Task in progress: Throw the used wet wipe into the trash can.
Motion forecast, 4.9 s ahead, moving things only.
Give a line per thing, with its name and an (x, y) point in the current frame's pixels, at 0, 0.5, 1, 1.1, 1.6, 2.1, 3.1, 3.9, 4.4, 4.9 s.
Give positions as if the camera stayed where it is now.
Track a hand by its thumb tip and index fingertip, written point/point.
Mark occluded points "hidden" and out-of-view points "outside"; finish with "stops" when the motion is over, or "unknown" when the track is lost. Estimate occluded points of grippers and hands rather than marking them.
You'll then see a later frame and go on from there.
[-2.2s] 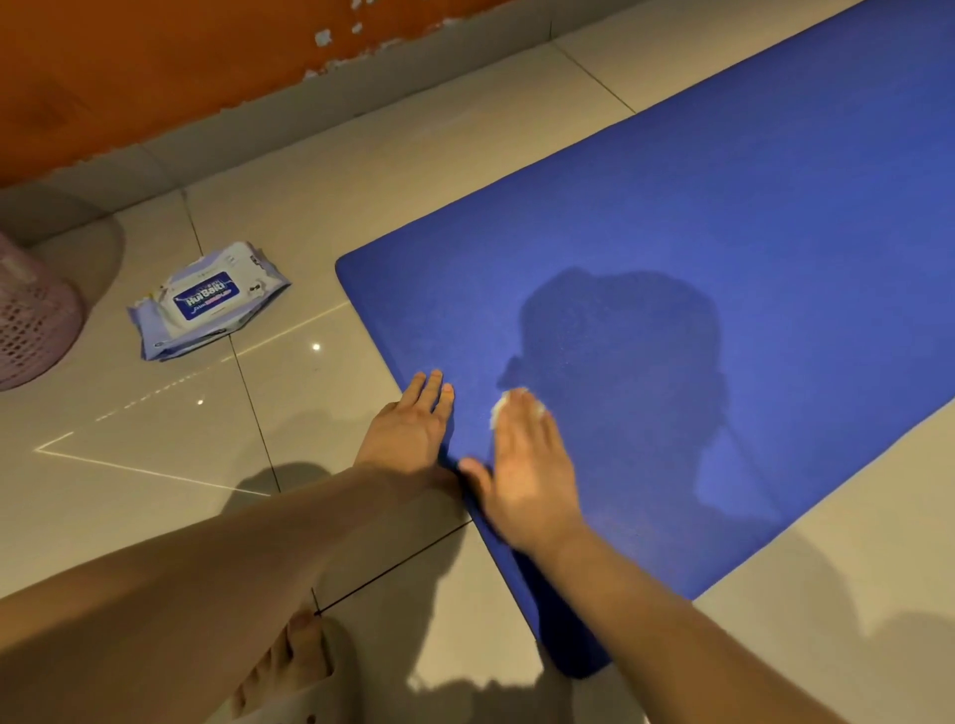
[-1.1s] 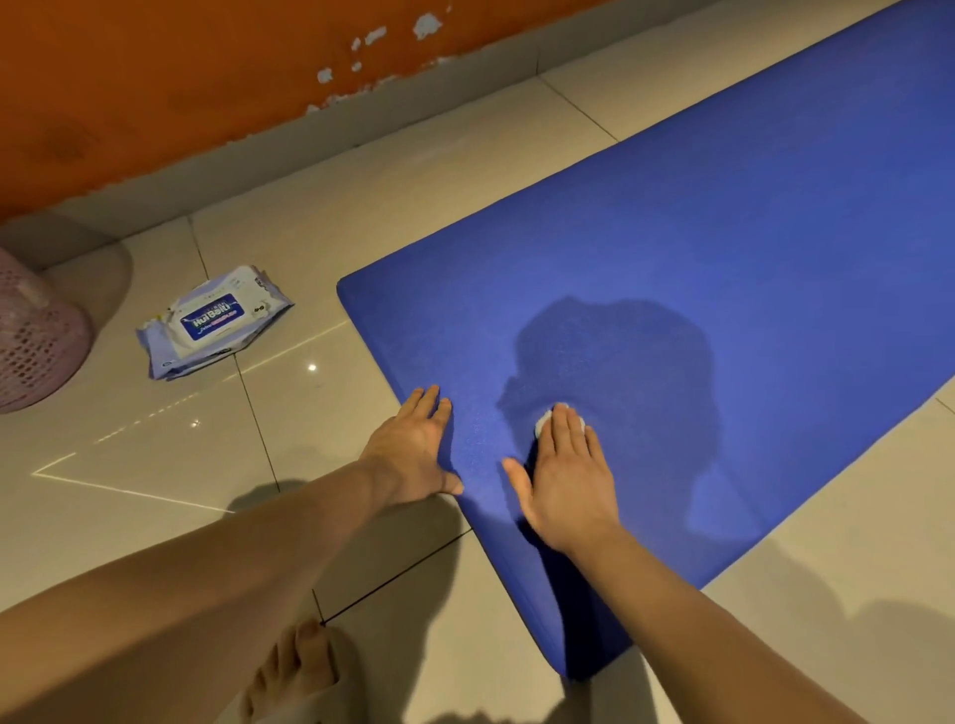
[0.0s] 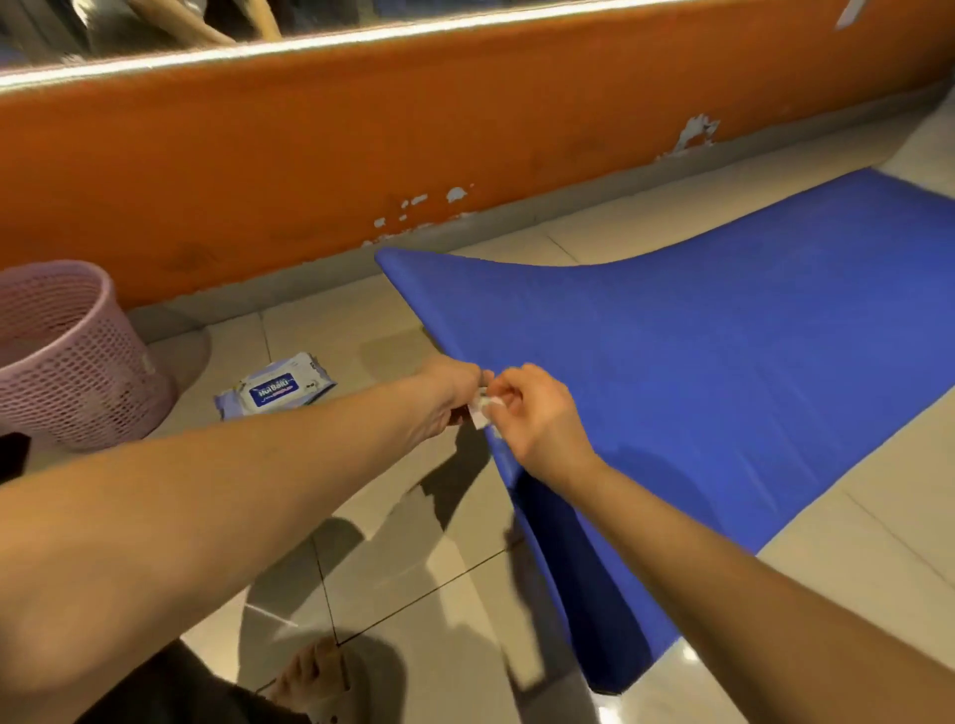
crumpled white wet wipe: (483, 409) (560, 323) (615, 325) (621, 377) (674, 384) (653, 333) (628, 385) (641, 496) (632, 503) (667, 444)
blue exercise mat: (716, 358) (786, 316) (811, 312) (806, 310) (809, 307) (825, 309) (813, 305) (803, 315) stops
left hand: (488, 385)/(487, 387) (555, 309)/(560, 305) (624, 288)/(609, 296) (620, 267)/(602, 276) (633, 282)/(623, 274) (654, 311)/(621, 263) (619, 296)/(600, 261) (610, 291)/(604, 268) (606, 285)/(590, 272) (645, 332)/(615, 295)
right hand: (493, 403)/(495, 406) (558, 315)/(566, 320) (615, 308)/(626, 314) (633, 355)/(637, 371) (689, 348)/(680, 367) (659, 316)/(684, 327) (637, 374)/(665, 389) (624, 491)/(682, 505) (632, 484)/(669, 493) (671, 438)/(701, 451)

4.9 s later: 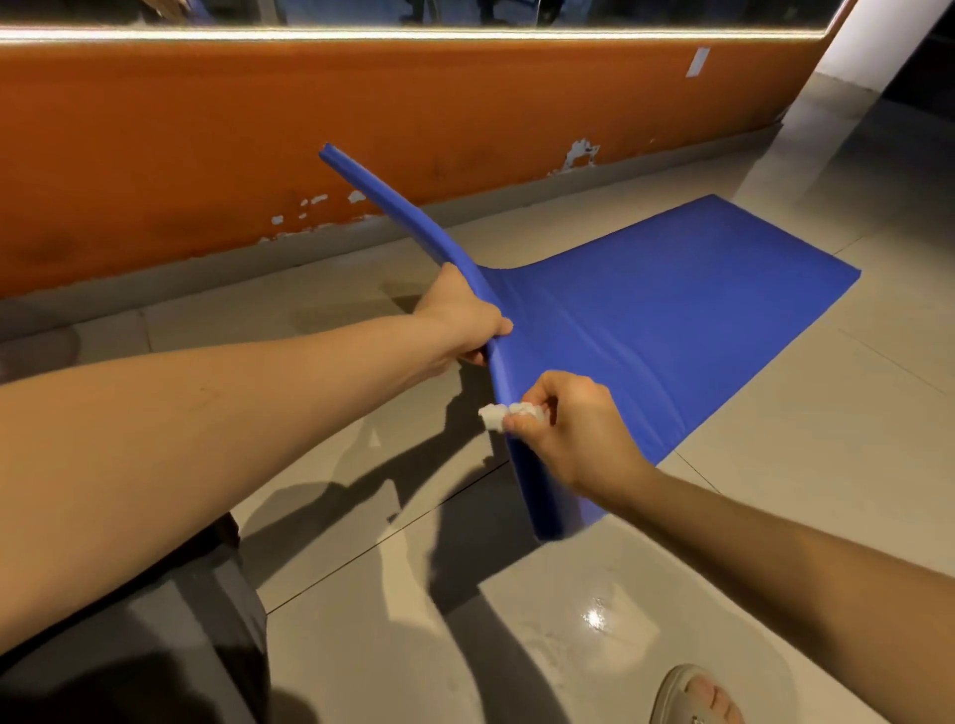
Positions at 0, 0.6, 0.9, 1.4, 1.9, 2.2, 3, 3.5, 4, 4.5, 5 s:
crumpled white wet wipe: (507, 415) (490, 422) (466, 359) (470, 449) (486, 426) (509, 448) (472, 524) (500, 593) (272, 408) outside outside
blue exercise mat: (634, 316) (623, 308) (629, 304) (631, 303) (627, 307) (630, 304) (623, 325) (584, 357) (545, 352) stops
left hand: (500, 327)/(478, 296) (445, 300)/(427, 277) (446, 289)/(426, 269) (445, 281)/(429, 258) (458, 292)/(439, 271) (496, 313)/(447, 283) (453, 380)/(411, 329) (404, 497)/(383, 479) (250, 404)/(275, 398) outside outside
right hand: (511, 410)/(532, 419) (498, 417)/(509, 421) (466, 356)/(476, 359) (471, 424)/(486, 436) (492, 401)/(506, 417) (517, 424)/(521, 437) (478, 511)/(478, 521) (504, 598)/(511, 601) (285, 385)/(279, 409) outside outside

